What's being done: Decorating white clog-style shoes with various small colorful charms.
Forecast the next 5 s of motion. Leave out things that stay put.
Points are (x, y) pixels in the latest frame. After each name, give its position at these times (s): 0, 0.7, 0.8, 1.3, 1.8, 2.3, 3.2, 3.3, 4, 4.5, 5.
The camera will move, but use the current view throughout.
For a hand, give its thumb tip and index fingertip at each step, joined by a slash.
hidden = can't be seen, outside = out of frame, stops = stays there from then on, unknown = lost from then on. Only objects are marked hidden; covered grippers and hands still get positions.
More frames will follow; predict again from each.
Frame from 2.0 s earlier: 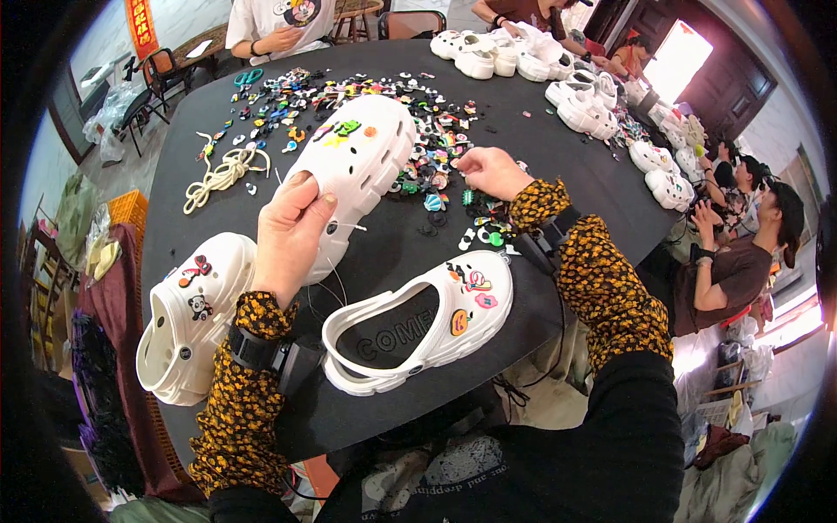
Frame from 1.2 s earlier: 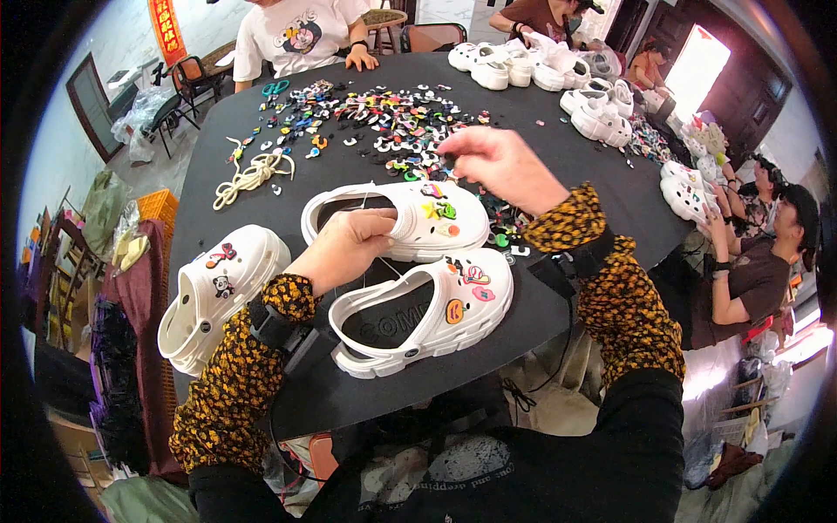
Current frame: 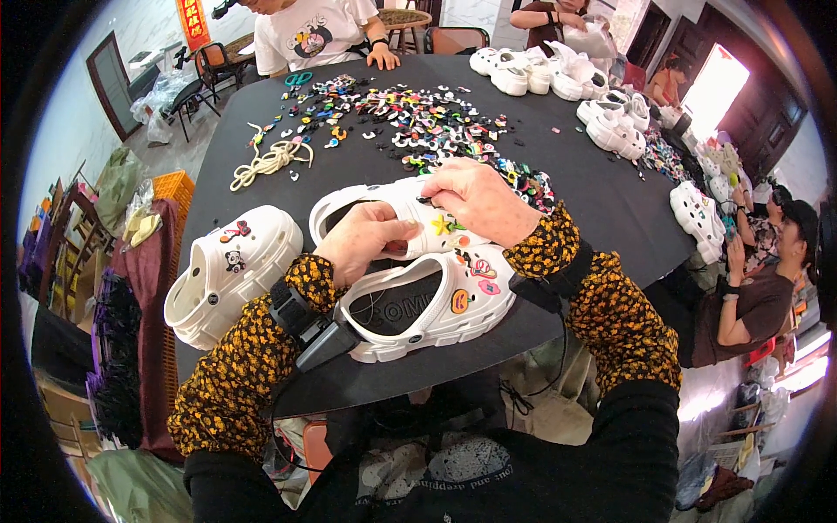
white clog with green and yellow charms: (408, 218) (402, 211) (401, 211) (399, 211) (408, 212) (409, 208) (371, 151) (361, 158) stops
white clog with orange and pink charms: (432, 303) (432, 303) (432, 303) (432, 303) (432, 303) (424, 282) (393, 218) stops
left hand: (419, 223)/(412, 228) (411, 229)/(410, 237) (412, 230)/(408, 239) (412, 229)/(409, 238) (411, 256)/(411, 239) (396, 250)/(380, 248) (356, 174)/(350, 166) (362, 163)/(357, 144) (584, 444)/(542, 394) (497, 371)/(475, 344) (480, 431)/(490, 399)
right hand: (438, 199)/(433, 195) (453, 229)/(431, 218) (453, 230)/(430, 220) (449, 227)/(429, 218) (545, 209)/(527, 198) (573, 265)/(563, 254) (573, 276)/(562, 265) (571, 275)/(560, 265) (558, 275)/(551, 259) (557, 278)/(548, 268) (554, 281)/(545, 271)

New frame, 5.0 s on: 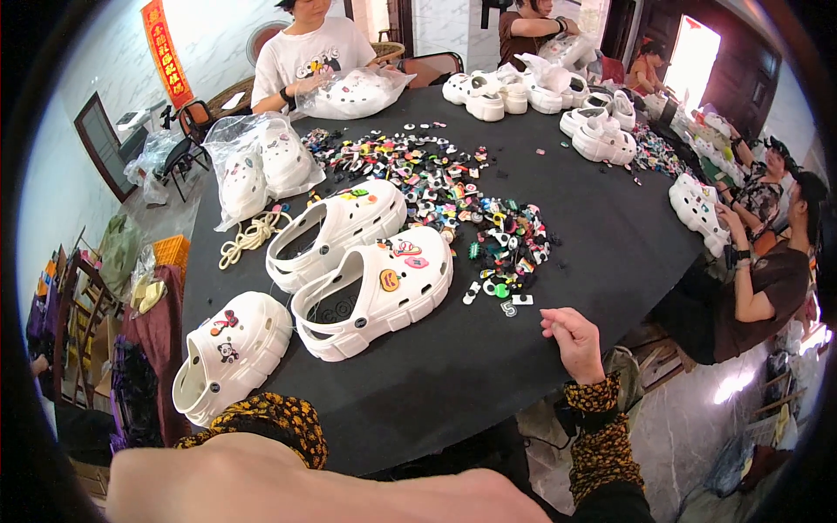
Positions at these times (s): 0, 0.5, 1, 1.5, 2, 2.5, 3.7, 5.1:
white clog with orange and pink charms: (374, 290) (374, 290) (374, 290) (374, 290) (374, 290) (374, 290) (398, 306) (398, 298)
left hand: outside outside outside/(576, 512) (641, 487)/(676, 469) (546, 473)/(595, 458) (353, 314)/(357, 286) (388, 367)/(377, 363) (380, 347)/(365, 343)
right hand: (555, 323)/(544, 314) (558, 322)/(546, 313) (561, 321)/(551, 312) (564, 317)/(553, 308) (562, 319)/(552, 309) (555, 323)/(544, 314) (557, 322)/(546, 312) (511, 277)/(507, 248)

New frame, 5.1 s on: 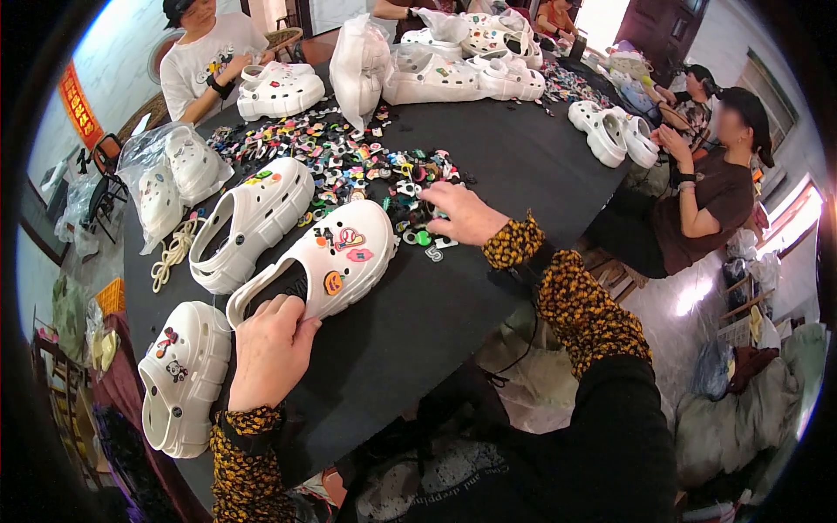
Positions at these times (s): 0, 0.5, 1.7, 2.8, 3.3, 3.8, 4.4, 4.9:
small black charm: hidden hidden hidden hidden (400, 189) (419, 174) hidden hidden
left hand: (312, 322)/(297, 321) (311, 319)/(295, 320) (314, 321)/(297, 322) (319, 326)/(304, 325) stops
right hand: (431, 224)/(421, 197) (462, 222)/(449, 224) (445, 179)/(439, 172) (447, 184)/(444, 184) (408, 187)/(401, 185) (430, 174)/(420, 171) (462, 168)/(458, 167) (452, 157)/(450, 154)

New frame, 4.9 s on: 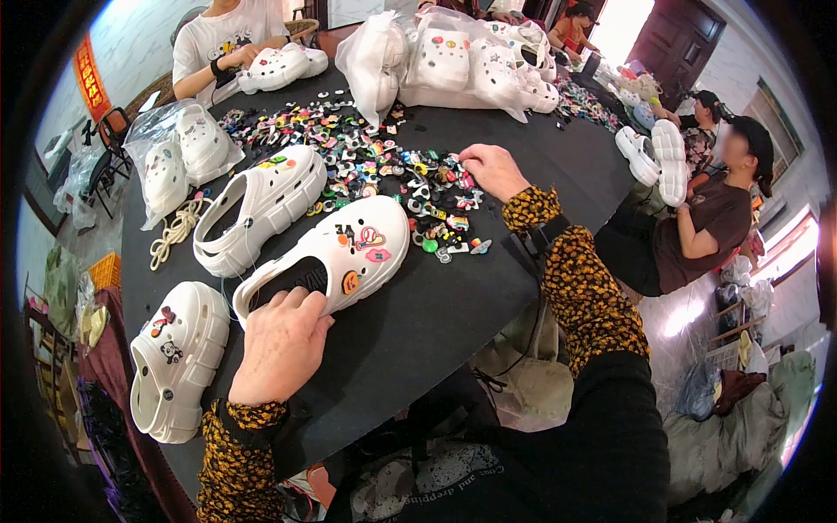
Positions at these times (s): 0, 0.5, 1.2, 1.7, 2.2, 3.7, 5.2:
left hand: (327, 322)/(314, 317) (326, 320)/(315, 316) (323, 320)/(310, 317) (320, 320)/(305, 319) (320, 320)/(306, 320) (290, 292)/(274, 296) (279, 291)/(273, 266)
right hand: (465, 161)/(463, 158) (448, 182)/(445, 177) (415, 214)/(411, 210) (437, 201)/(430, 196) (432, 206)/(420, 196) (383, 181)/(374, 171) (377, 173)/(374, 158)

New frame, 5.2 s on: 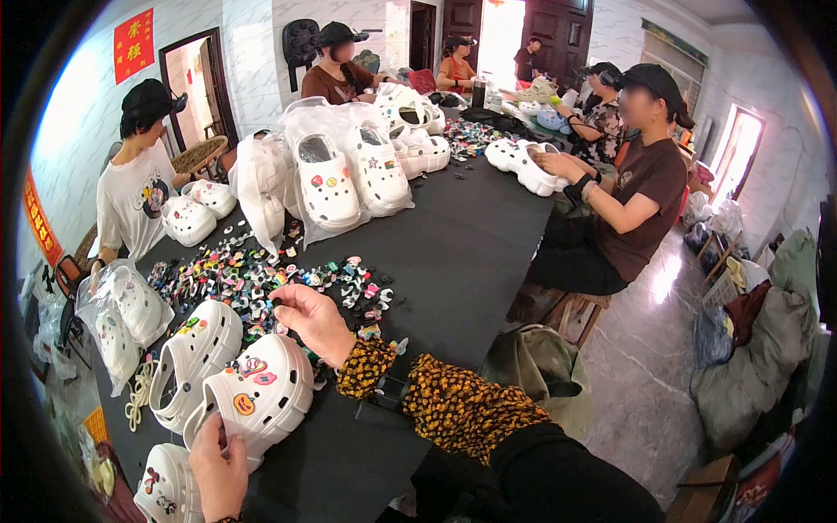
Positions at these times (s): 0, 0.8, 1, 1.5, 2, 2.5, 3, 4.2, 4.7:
white clog with orange and pink charms: (252, 397) (256, 394) (258, 396) (241, 377) (246, 385) (243, 382) (248, 381) stops
green charm with black back: (277, 303) (274, 302) (276, 310) (271, 316) (265, 332) (268, 338) (323, 253) hidden hidden
left hand: (231, 441)/(218, 420) (237, 390)/(244, 390) (245, 393)/(252, 384) (261, 397)/(254, 407) (249, 389)/(267, 397) (250, 388)/(264, 383) (246, 385)/(263, 409) (245, 386)/(262, 407) (242, 394)/(250, 410)
right hand: (276, 312)/(270, 297) (280, 313)/(267, 299) (281, 317)/(265, 299) (278, 327)/(265, 307) (275, 339)/(266, 323) (279, 338)/(273, 332) (331, 259)/(328, 245) (353, 277)/(349, 277) (349, 289)/(347, 286)

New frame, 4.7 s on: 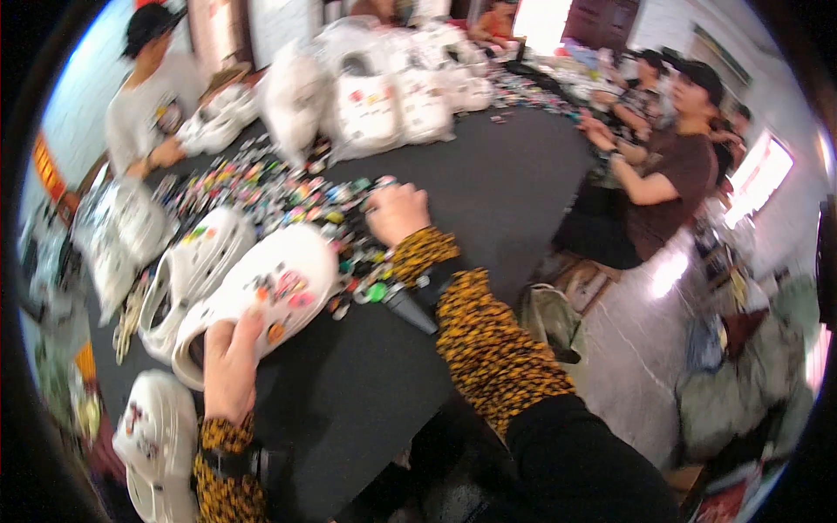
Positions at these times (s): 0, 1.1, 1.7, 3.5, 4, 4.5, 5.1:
small dark green and white charm: hidden hidden hidden (342, 202) (335, 203) (329, 205) (320, 195)
left hand: (247, 314)/(254, 334) (229, 305)/(248, 309) (214, 306)/(225, 322) unknown
right hand: (376, 212)/(373, 209) (343, 185)/(337, 178) (337, 186)/(330, 178) (342, 203)/(333, 194) (339, 208)/(329, 195) (333, 215)/(323, 198) (323, 205)/(318, 189)

